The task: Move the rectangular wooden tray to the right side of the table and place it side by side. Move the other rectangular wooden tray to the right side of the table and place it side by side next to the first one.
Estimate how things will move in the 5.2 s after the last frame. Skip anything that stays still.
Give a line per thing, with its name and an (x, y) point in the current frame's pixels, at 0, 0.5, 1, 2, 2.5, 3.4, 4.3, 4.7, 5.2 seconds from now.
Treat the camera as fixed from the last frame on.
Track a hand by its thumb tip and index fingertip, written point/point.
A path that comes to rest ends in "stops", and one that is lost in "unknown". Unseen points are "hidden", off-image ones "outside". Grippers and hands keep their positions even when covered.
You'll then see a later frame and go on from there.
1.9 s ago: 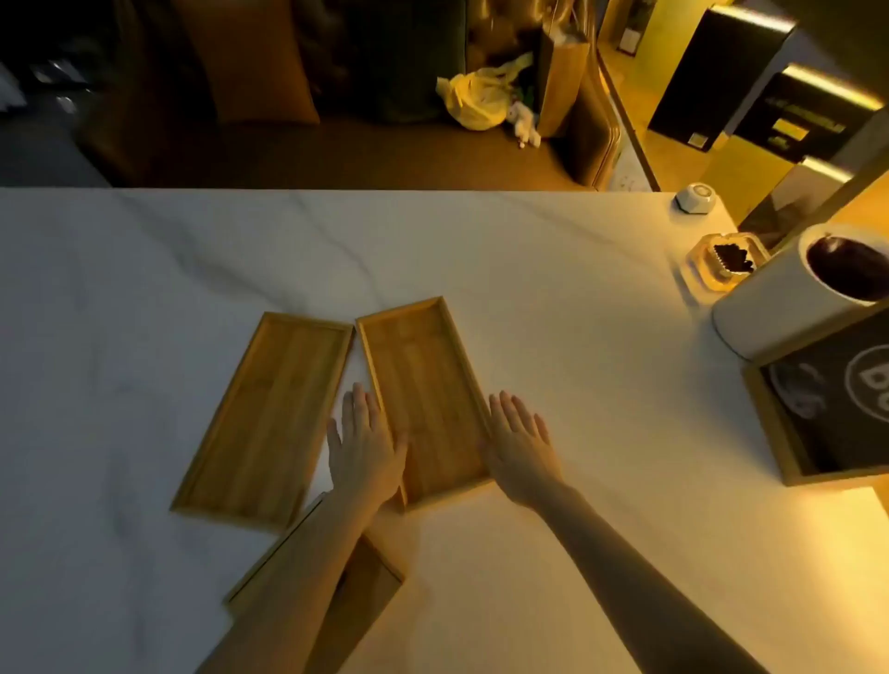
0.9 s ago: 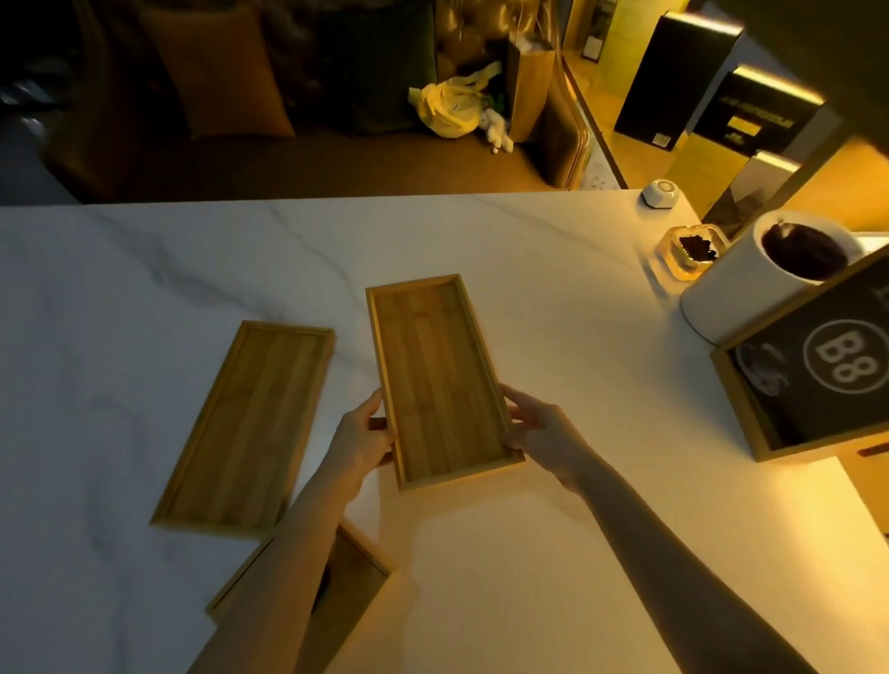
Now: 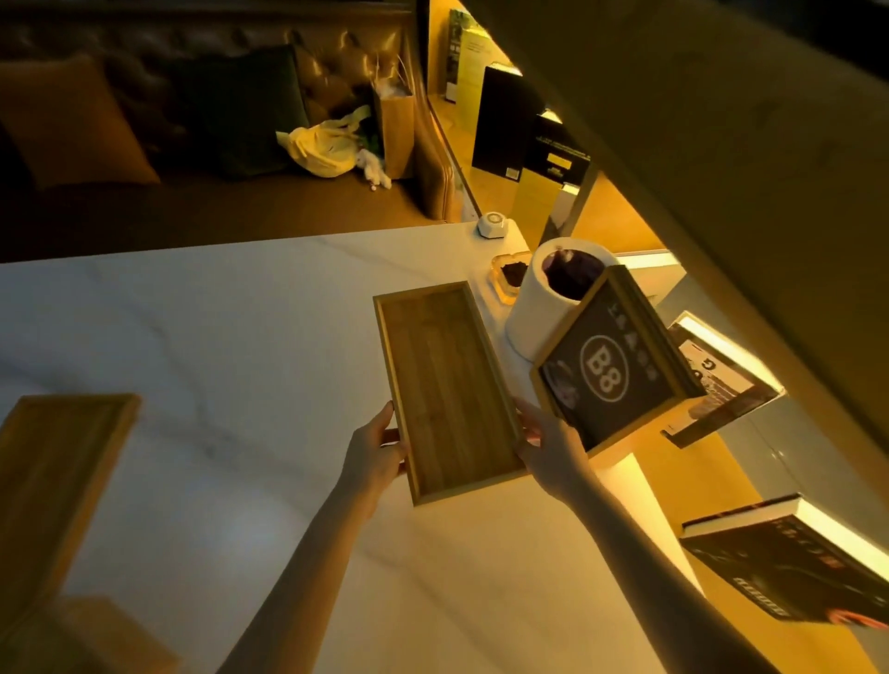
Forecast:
rectangular wooden tray: (447, 388) (476, 402) (475, 401) (480, 395) (481, 393) stops
rectangular wooden tray: (49, 497) (49, 497) (49, 497) (49, 497) (49, 497) (49, 497) (85, 501) (100, 506) (94, 497)
left hand: (420, 430)/(403, 400) (448, 430)/(443, 408) (449, 428)/(451, 432) (465, 463)/(441, 442) (467, 466)/(445, 432) (383, 477)/(369, 484) outside outside outside
right hand: (515, 431)/(502, 396) (542, 449)/(531, 427) (542, 452)/(534, 425) (515, 496)/(535, 473) (525, 495)/(543, 454) (402, 469)/(406, 465) (65, 529)/(97, 499) (39, 564)/(43, 591) (47, 550)/(51, 578)

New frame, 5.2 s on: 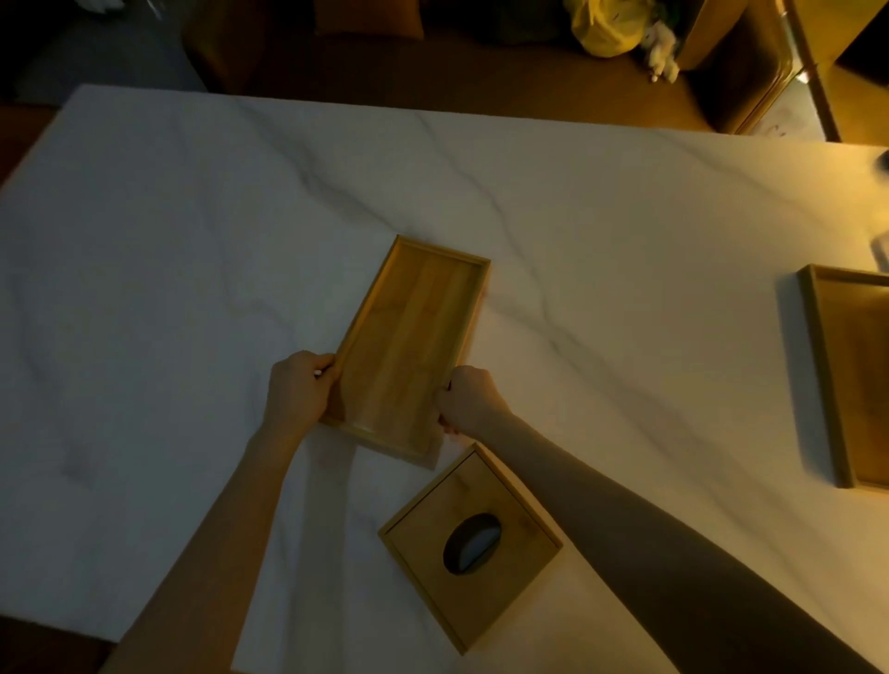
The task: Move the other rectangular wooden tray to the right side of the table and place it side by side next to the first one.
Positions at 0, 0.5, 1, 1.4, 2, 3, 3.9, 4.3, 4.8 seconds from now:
rectangular wooden tray: (408, 347) (468, 282) (616, 292) (669, 326) (662, 352) (671, 347) (700, 344) (714, 350) (732, 357)
left hand: (336, 361)/(336, 358) (416, 310)/(411, 301) (627, 340)/(615, 321) (704, 358)/(687, 353) (689, 370)/(674, 361) (681, 370)/(661, 360) (711, 453)/(672, 400) (740, 466)/(687, 412) (746, 478)/(705, 424)
right hand: (443, 392)/(440, 415) (550, 344)/(540, 363) (771, 372)/(752, 384) (839, 397)/(815, 404) (804, 398)/(787, 410) (790, 400)/(778, 401) (746, 501)/(779, 457) (758, 518)/(782, 473) (784, 526)/(803, 477)

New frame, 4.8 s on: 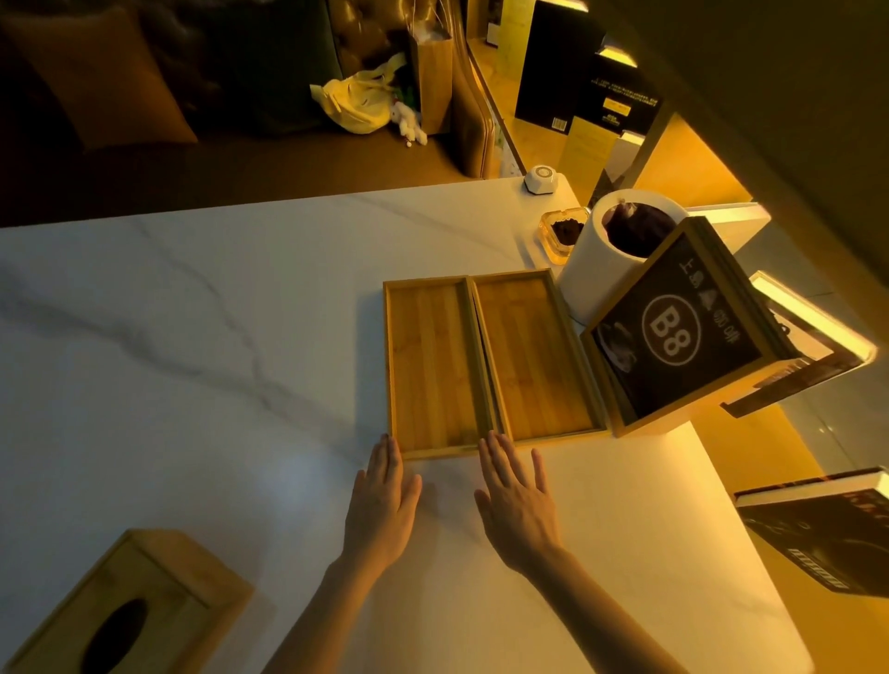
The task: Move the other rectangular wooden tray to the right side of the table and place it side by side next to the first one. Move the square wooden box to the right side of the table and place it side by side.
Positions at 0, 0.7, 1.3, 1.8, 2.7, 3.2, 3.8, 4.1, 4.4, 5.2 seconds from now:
square wooden tissue box: (119, 628) (119, 628) (119, 628) (119, 628) (146, 588) (367, 493) (636, 520) (649, 540) (641, 541) (656, 540)
left hand: (419, 472)/(392, 434) (427, 477)/(400, 436) (361, 456)/(359, 460) (60, 618)/(32, 589) (43, 619)/(58, 614) (284, 496)/(299, 491) (574, 493)/(570, 505) (594, 508)/(586, 524) (593, 510)/(582, 525) (653, 593)/(598, 508)
right hand: (471, 502)/(485, 453) (481, 482)/(489, 431) (432, 449)/(438, 444) (217, 553)/(226, 496) (204, 563)/(226, 578) (442, 486)/(435, 508) (728, 545)/(696, 552) (733, 573)/(705, 572) (724, 572)/(689, 563) (678, 618)/(704, 549)

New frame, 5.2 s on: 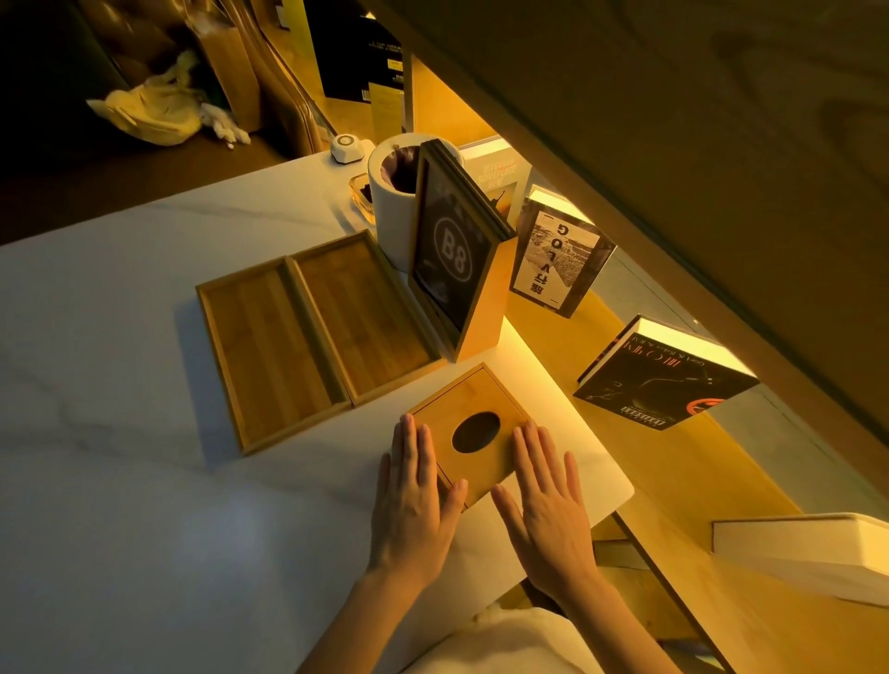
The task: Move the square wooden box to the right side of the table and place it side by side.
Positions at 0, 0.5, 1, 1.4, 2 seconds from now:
square wooden tissue box: (475, 432) (496, 393) (514, 368) stops
left hand: (467, 474)/(423, 424) (482, 427)/(446, 373) (504, 402)/(467, 349) (508, 395)/(472, 343) (508, 395)/(472, 343)
right hand: (489, 486)/(515, 425) (510, 441)/(531, 394) (532, 411)/(550, 367) (533, 406)/(555, 361) (531, 406)/(556, 360)

